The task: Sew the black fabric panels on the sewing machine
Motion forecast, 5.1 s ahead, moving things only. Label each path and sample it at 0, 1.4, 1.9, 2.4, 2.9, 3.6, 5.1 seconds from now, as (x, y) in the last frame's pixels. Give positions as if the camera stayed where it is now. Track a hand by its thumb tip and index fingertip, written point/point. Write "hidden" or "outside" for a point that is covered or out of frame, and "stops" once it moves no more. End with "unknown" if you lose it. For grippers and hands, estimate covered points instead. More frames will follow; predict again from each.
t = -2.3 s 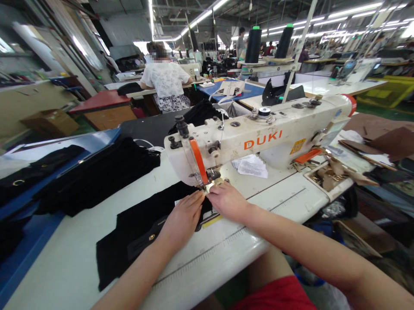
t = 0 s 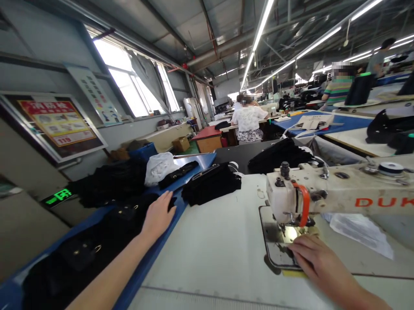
black fabric panel: (107, 237) (231, 247) (233, 244) (233, 242) (234, 245) (236, 249) (237, 243)
left hand: (173, 205)/(171, 193) (274, 265)/(275, 241) (277, 260)/(276, 236) (276, 259)/(275, 235) (276, 258)/(274, 235) (269, 240)/(273, 236) (275, 242)/(283, 244)
right hand: (296, 251)/(286, 251) (313, 252)/(306, 253) (366, 236)/(365, 241) (373, 228)/(366, 228) unknown

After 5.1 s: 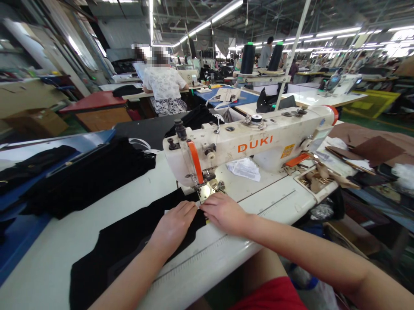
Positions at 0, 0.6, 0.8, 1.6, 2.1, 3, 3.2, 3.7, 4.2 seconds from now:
black fabric panel: (135, 241) (137, 237) (136, 236) (136, 244) (138, 238) (140, 233) (141, 233) (137, 231) (131, 253)
small white label: (197, 205) (197, 196) (197, 196) (198, 205) (197, 198) (199, 196) (201, 195) hidden hidden
left hand: (188, 213)/(198, 210) (196, 209)/(199, 197) (197, 208)/(199, 196) (197, 203)/(198, 192) (196, 200)/(197, 192) (197, 208)/(201, 198) (197, 208)/(201, 198) (197, 203)/(199, 194) (189, 225)/(188, 206)
right hand: (203, 215)/(201, 214) (203, 204)/(205, 205) (203, 203)/(204, 204) (203, 208)/(206, 209) (205, 203)/(206, 204) (205, 201)/(205, 203) (205, 201)/(205, 203) (206, 201)/(206, 203) (208, 202)/(207, 206)

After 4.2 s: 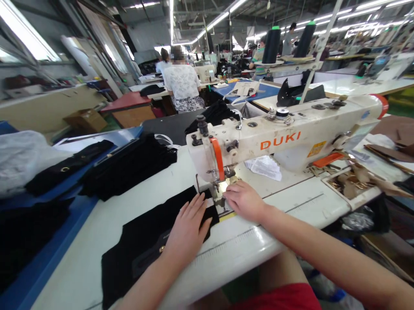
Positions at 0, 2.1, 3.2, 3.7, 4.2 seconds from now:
black fabric panel: (157, 236) (126, 161) stops
black fabric panel: hidden outside (178, 206) (193, 195) (176, 207)
left hand: (207, 217)/(207, 199) outside unknown
right hand: (225, 198)/(224, 201) (226, 204)/(221, 207) (196, 217)/(191, 198) (210, 215)/(201, 197) (258, 182)/(250, 178)

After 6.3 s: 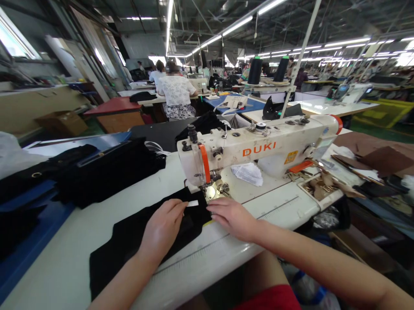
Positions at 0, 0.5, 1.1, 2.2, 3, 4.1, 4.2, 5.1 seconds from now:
black fabric panel: (146, 237) (145, 233) (146, 233) (147, 231) (152, 224) (153, 220) (150, 220) hidden
small white label: (192, 203) (198, 205) (203, 204) (205, 204) (206, 197) hidden hidden hidden
left hand: (185, 211)/(190, 208) (189, 213)/(200, 212) (197, 212)/(205, 211) (203, 218)/(205, 207) (204, 210)/(207, 199) (204, 204)/(205, 194) (202, 207)/(204, 196) unknown
right hand: (212, 218)/(205, 215) (206, 233)/(201, 226) (207, 231)/(202, 228) (208, 210)/(208, 209) (209, 201)/(212, 203) (210, 200)/(210, 203) (211, 201)/(212, 205) (212, 207)/(210, 210)

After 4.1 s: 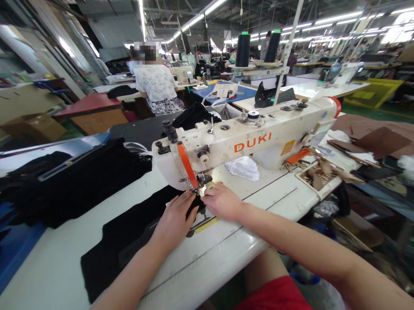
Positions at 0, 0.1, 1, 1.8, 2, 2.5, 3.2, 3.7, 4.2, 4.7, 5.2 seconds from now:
black fabric panel: (137, 234) (134, 234) hidden (82, 177) stops
black fabric panel: hidden hidden hidden hidden hidden hidden (102, 267) (126, 251) (125, 248) (124, 252) (122, 254)
small white label: hidden hidden hidden hidden hidden hidden hidden hidden (238, 165) (190, 225) (184, 210)
right hand: (203, 202)/(204, 204) (205, 203)/(206, 206) (206, 209)/(203, 213) (207, 212)/(201, 214) (206, 214)/(202, 215) (207, 213)/(204, 216) (242, 185)/(235, 183) (245, 175)/(242, 177) (244, 167)/(239, 171) (199, 217)/(193, 221) (194, 241)/(188, 231)

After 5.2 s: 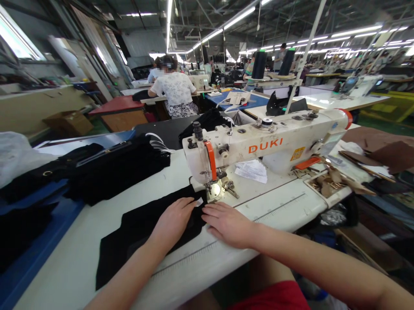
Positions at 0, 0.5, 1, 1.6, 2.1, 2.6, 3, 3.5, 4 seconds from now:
black fabric panel: (149, 230) (152, 227) (151, 227) (151, 225) (153, 230) (157, 221) stops
small white label: (199, 202) (203, 200) (206, 203) (208, 202) (207, 203) (210, 197) (211, 198) stops
left hand: (190, 209)/(199, 204) (195, 208)/(205, 207) (198, 209)/(207, 208) (199, 209)/(208, 208) (203, 212)/(209, 208) (207, 212)/(211, 200) (206, 213)/(212, 202) (201, 206)/(213, 202) (202, 211)/(211, 205)
right hand: (207, 230)/(201, 221) (211, 222)/(208, 220) (214, 226)/(209, 223) (214, 225)/(210, 224) (212, 212)/(211, 210) (213, 203)/(213, 203) (215, 203)/(215, 204) (218, 202)/(216, 204) (213, 205)/(212, 205)

